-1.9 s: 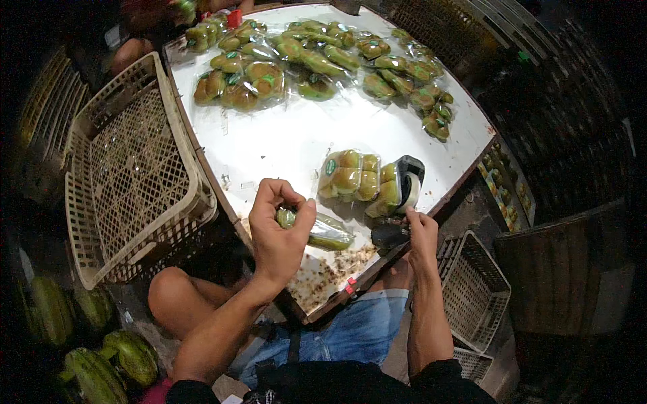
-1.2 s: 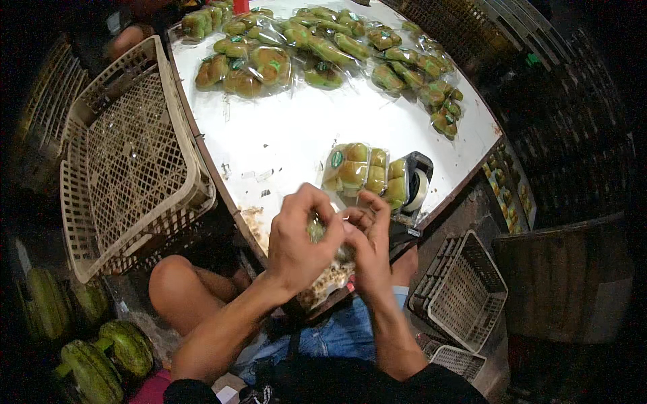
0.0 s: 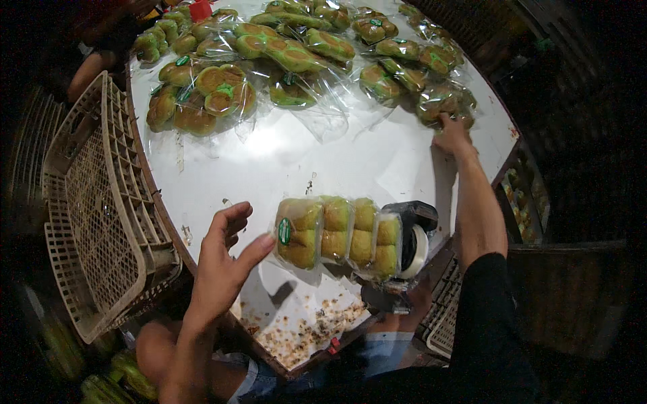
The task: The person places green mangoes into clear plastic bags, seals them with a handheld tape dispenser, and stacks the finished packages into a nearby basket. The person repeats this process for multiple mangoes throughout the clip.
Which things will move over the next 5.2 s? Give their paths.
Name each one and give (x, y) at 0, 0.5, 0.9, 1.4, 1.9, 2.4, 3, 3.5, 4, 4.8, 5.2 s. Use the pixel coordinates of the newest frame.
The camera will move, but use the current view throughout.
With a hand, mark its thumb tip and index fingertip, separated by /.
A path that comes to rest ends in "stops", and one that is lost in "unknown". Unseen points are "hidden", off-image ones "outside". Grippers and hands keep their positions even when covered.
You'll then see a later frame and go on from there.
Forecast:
clear bag of round green-brown items: (445, 104) (347, 220) (288, 396) outside outside outside outside outside (252, 393) (260, 367) (247, 374)
left hand: (267, 237)/(247, 211) (250, 250)/(274, 219) (193, 300)/(243, 255) (279, 389)/(259, 379) (212, 345)/(224, 340) (267, 377)/(276, 351) (267, 368)/(218, 304) (277, 361)/(256, 341) (258, 326)/(230, 333) (254, 312)/(230, 321) (249, 313)/(227, 325)
right hand: (431, 142)/(439, 117) (410, 161)/(394, 125) (293, 348)/(360, 310) (338, 392)/(339, 398) (339, 400)/(336, 386) (320, 398)/(340, 379) (302, 368)/(280, 369) (304, 343)/(302, 351) (409, 300)/(420, 285) (288, 334)/(293, 322) (284, 351)/(290, 349)

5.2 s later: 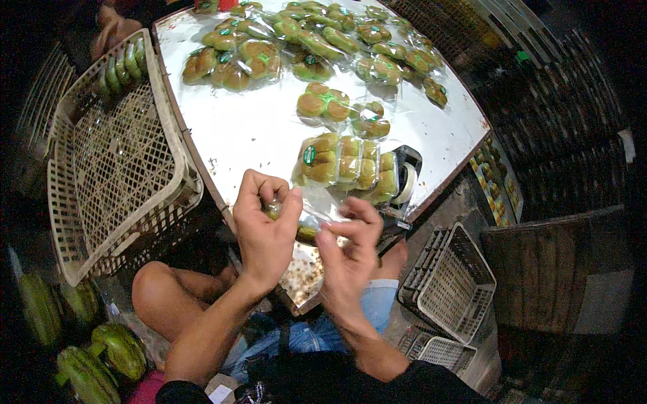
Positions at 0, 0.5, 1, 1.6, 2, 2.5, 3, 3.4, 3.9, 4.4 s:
clear bag of round green-brown items: (301, 222) (312, 184) (302, 153) stops
clear bag of round green-brown items: (370, 120) (370, 120) (365, 124) (323, 179) (353, 223) (336, 261) (339, 266) (324, 263) (318, 263) (299, 240)
left hand: (294, 190)/(274, 198) (293, 178)/(291, 162) (308, 152)/(276, 139) (282, 108)/(295, 120) (323, 213)/(312, 214) (315, 198)/(314, 212) (310, 206)/(302, 198) (292, 180)/(296, 206) (312, 234)/(315, 231) (313, 238)/(308, 219)
right hand: (318, 233)/(325, 228) (337, 199)/(337, 185) (386, 141)/(400, 145) (349, 171)/(361, 140) (399, 245)/(403, 242) (412, 228)/(402, 224) (422, 222)/(404, 218) (420, 220)/(403, 214) (402, 257)/(402, 218) (317, 243)/(320, 217)

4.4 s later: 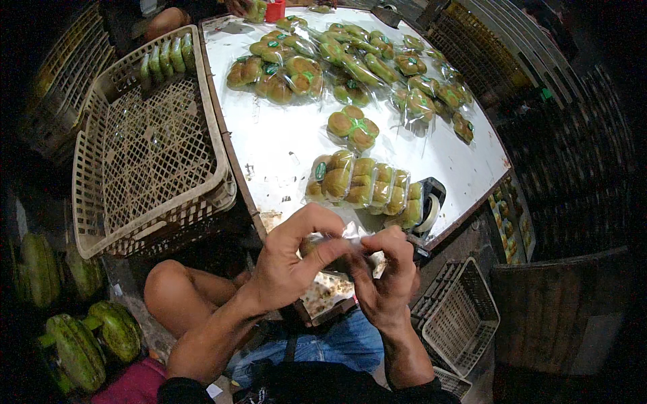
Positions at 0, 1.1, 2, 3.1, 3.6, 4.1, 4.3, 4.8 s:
clear bag of round green-brown items: (334, 252) (347, 250) (339, 250) (313, 167) stops
clear bag of round green-brown items: (353, 127) (353, 127) (353, 127) (302, 97) (366, 221) (354, 235) (354, 269) (367, 269)
left hand: (347, 252)/(345, 234) (333, 211)/(310, 216) (342, 228)/(324, 231) (233, 124)/(256, 139) (345, 182)/(345, 175) (329, 202)/(330, 213) (337, 200)/(334, 211) (396, 252)/(381, 227)
right hand: (347, 257)/(356, 233) (430, 241)/(437, 235) (352, 245)/(365, 221) (332, 106)/(333, 86) (421, 202)/(413, 181) (417, 230)/(409, 228) (424, 250)/(420, 243) (433, 251)/(425, 243)

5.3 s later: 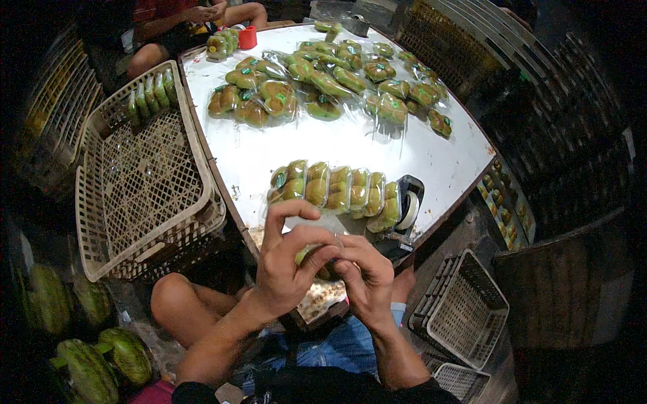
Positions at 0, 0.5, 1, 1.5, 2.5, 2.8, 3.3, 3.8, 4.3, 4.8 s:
clear bag of round green-brown items: (323, 260) (324, 273) (324, 239) (327, 247) (312, 220) (258, 174) (276, 184) stops
clear bag of round green-brown items: (387, 107) (387, 107) (387, 107) (387, 107) (387, 107) (387, 107) (387, 107) (314, 161) (311, 250) (335, 275)
left hand: (336, 248)/(326, 237) (338, 251)/(313, 205) (325, 226)/(314, 226) (325, 217)/(305, 224) (303, 197)/(292, 186) (273, 172)/(250, 159) (274, 163)/(248, 161) (314, 183)/(298, 170) (275, 205)/(291, 218) (325, 205)/(314, 204)
right hand: (329, 266)/(332, 241) (348, 263)/(348, 243) (346, 220)/(351, 226) (411, 234)/(406, 241) (327, 230)/(327, 221) (376, 158)/(375, 157) (392, 127)/(400, 115) (339, 178)/(378, 131) (381, 221)/(371, 225) (411, 235)/(401, 232)

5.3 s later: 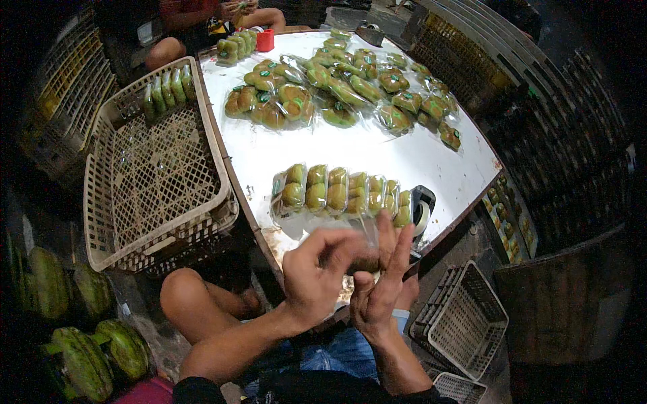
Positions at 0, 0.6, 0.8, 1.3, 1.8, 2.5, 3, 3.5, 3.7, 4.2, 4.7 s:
clear bag of round green-brown items: (357, 193) (357, 193) (357, 193) (357, 193) (357, 193) (357, 193) (357, 193) (358, 193) (353, 184) (169, 142) (222, 191)
clear bag of round green-brown items: (338, 190) (338, 190) (338, 190) (338, 190) (338, 190) (338, 190) (338, 190) (339, 190) (332, 181) (149, 154) (206, 196)
clear bag of round green-brown items: (316, 188) (316, 188) (316, 188) (316, 188) (316, 188) (316, 188) (316, 188) (316, 188) (312, 185) (129, 160) (189, 201)
clear bag of round green-brown items: (290, 189) (290, 189) (290, 189) (290, 189) (290, 189) (290, 189) (290, 189) (293, 186) (291, 183) (115, 159) (175, 206)
clear bag of round green-brown items: (356, 261) (338, 265) (341, 264) (337, 244) (349, 239) (340, 251) (261, 150) (273, 172) (271, 174) (99, 159) (154, 211)
left hand: (354, 235)/(354, 229) (354, 253)/(328, 199) (350, 239)/(324, 201) (331, 223)/(318, 224) (338, 224)/(328, 216) (336, 240)/(326, 231) (277, 159)/(244, 135) (306, 193)/(257, 166) (305, 194)/(257, 169) (131, 155)/(129, 150) (148, 217)/(156, 210)
right hand: (361, 272)/(400, 223) (366, 262)/(368, 246) (357, 267)/(359, 255) (386, 226)/(394, 211) (423, 228)/(417, 239) (352, 251)/(358, 232) (377, 202)/(378, 195) (355, 191)/(373, 185) (327, 188)/(354, 169) (168, 137)/(187, 90) (168, 176)/(187, 168)

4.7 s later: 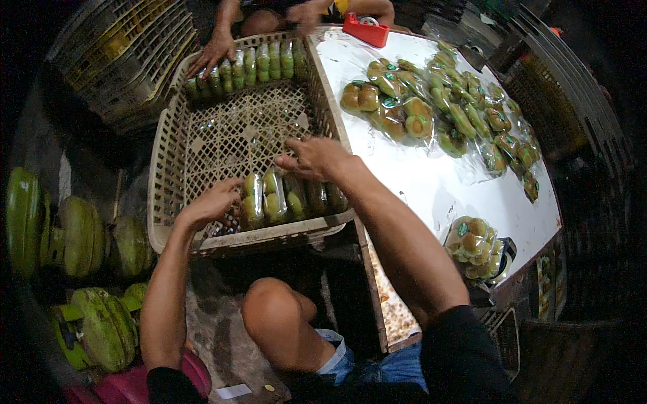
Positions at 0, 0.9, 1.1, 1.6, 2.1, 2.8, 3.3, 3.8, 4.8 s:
clear bag of round green-brown items: (452, 143) (460, 143) (452, 214) (469, 289) (458, 315) (454, 290) (455, 295) (445, 265) (448, 270)
left hand: (236, 200)/(243, 191) (434, 193)/(434, 156) (447, 226)/(446, 188) (483, 252)/(473, 242) (472, 257)/(459, 268) (484, 274)/(478, 267) (476, 277)/(466, 231) (460, 253)/(446, 248) (462, 252)/(451, 249)
right hand: (275, 163)/(294, 157) (472, 129)/(467, 135) (484, 208)/(489, 192) (492, 282)/(500, 264) (525, 295)/(517, 286) (463, 288)/(479, 257) (462, 289)/(475, 273) (476, 259)/(489, 251) (461, 280)/(463, 271)

